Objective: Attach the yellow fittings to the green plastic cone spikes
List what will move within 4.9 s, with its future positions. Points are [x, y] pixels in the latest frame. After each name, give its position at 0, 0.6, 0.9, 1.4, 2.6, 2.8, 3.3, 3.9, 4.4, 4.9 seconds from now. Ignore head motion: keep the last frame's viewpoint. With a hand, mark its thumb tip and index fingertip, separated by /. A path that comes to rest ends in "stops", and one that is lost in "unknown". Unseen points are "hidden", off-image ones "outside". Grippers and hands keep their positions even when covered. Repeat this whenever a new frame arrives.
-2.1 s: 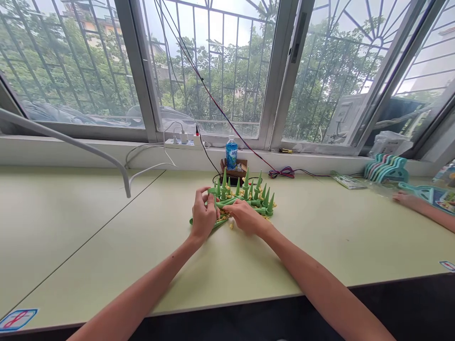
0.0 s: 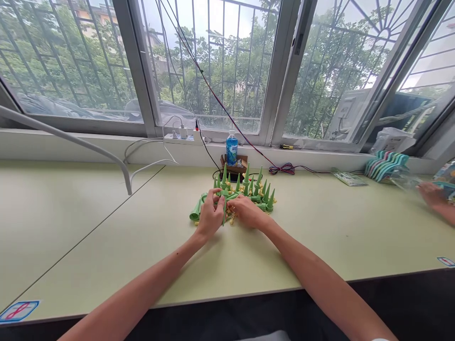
green plastic cone spike: [225, 206] [226, 206] [229, 203] [230, 204] [230, 208] [230, 208] [231, 210] stops
small yellow fitting: hidden hidden hidden hidden [252, 194] [242, 196] [240, 200] stops
left hand: [226, 197]/[224, 193] [228, 197]/[225, 193] [232, 201]/[230, 197] [233, 205]/[232, 199] [232, 199]/[228, 197] [232, 199]/[229, 197] [235, 201]/[232, 199] stops
right hand: [237, 210]/[230, 213] [233, 208]/[230, 211] [234, 208]/[234, 216] [235, 208]/[236, 213] [255, 198]/[249, 200] [248, 201]/[243, 203] [246, 201]/[242, 204] [244, 202]/[241, 205] stops

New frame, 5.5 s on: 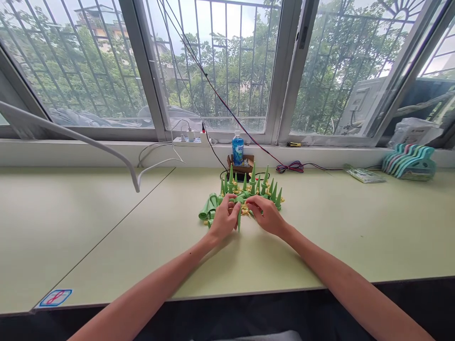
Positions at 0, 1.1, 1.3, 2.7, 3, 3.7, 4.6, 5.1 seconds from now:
right hand: [249, 205]/[245, 207] [248, 207]/[245, 203] [247, 209]/[245, 204] [247, 208]/[247, 210] [248, 207]/[253, 218] [250, 204]/[254, 217] [250, 204]/[248, 205] [249, 205]/[245, 203]

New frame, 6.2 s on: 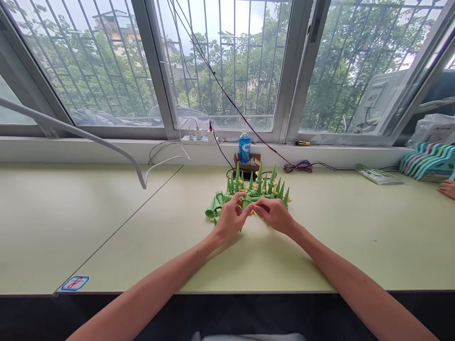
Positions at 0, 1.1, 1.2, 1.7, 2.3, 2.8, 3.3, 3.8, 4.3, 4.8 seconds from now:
left hand: [253, 205]/[249, 197] [255, 206]/[251, 196] [253, 203]/[250, 196] [249, 199]/[247, 197] [250, 201]/[249, 200] [252, 203]/[250, 197] [254, 206]/[248, 195] [255, 206]/[249, 197] [259, 213]/[248, 210] [258, 212]/[246, 212]
right hand: [253, 206]/[258, 214] [257, 202]/[262, 214] [257, 201]/[262, 213] [255, 204]/[254, 198] [254, 208]/[255, 207] [255, 206]/[257, 210] [257, 203]/[259, 211] stops

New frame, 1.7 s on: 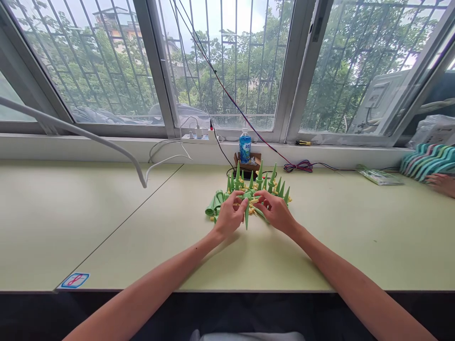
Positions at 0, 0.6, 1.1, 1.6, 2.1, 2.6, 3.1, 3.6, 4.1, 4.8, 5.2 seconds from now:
left hand: [249, 199]/[247, 196] [250, 201]/[249, 199] [252, 203]/[250, 196] [254, 205]/[248, 195] [255, 206]/[249, 196] [259, 212]/[247, 209] [257, 211]/[246, 211] [253, 205]/[249, 208] [249, 198]/[250, 203] [248, 199]/[247, 196] [249, 201]/[245, 193]
right hand: [255, 203]/[253, 198] [253, 207]/[254, 206] [255, 205]/[257, 210] [257, 203]/[259, 210] stops

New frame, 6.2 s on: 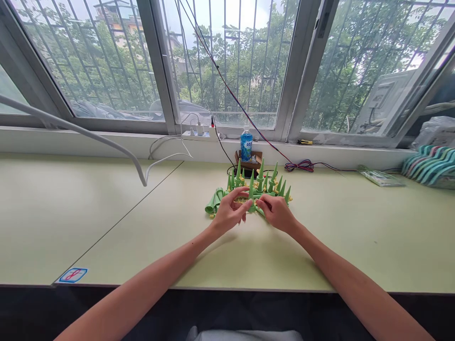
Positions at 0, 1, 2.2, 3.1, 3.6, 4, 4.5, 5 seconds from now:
small yellow fitting: [256, 202] [260, 198] [261, 196] [262, 196] [263, 196] [263, 196] [261, 196] [259, 197]
left hand: [253, 201]/[251, 191] [252, 201]/[255, 196] [252, 201]/[258, 200] [254, 205]/[259, 206] [257, 208]/[262, 212] [256, 211]/[263, 210] [253, 200]/[253, 203] [255, 204]/[253, 201]
right hand: [258, 201]/[263, 211] [260, 198]/[265, 207] [263, 196]/[268, 206] [263, 196]/[267, 206] [264, 194]/[268, 205] [264, 194]/[268, 205] [262, 194]/[267, 205] [261, 197]/[265, 207]

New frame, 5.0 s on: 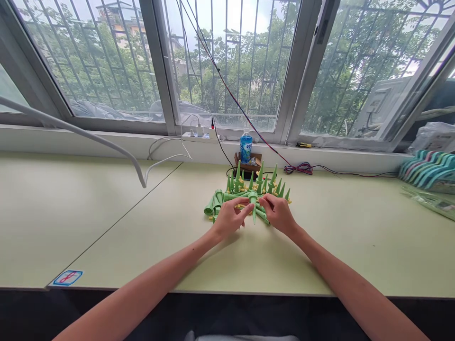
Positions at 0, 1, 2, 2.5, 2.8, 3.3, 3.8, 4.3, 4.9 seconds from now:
left hand: [254, 206]/[253, 203] [256, 210]/[248, 205] [255, 204]/[249, 210] [255, 209]/[248, 212] [255, 210]/[249, 212] [254, 203]/[249, 211] [249, 196]/[253, 217] [254, 204]/[250, 218] [256, 210]/[256, 213]

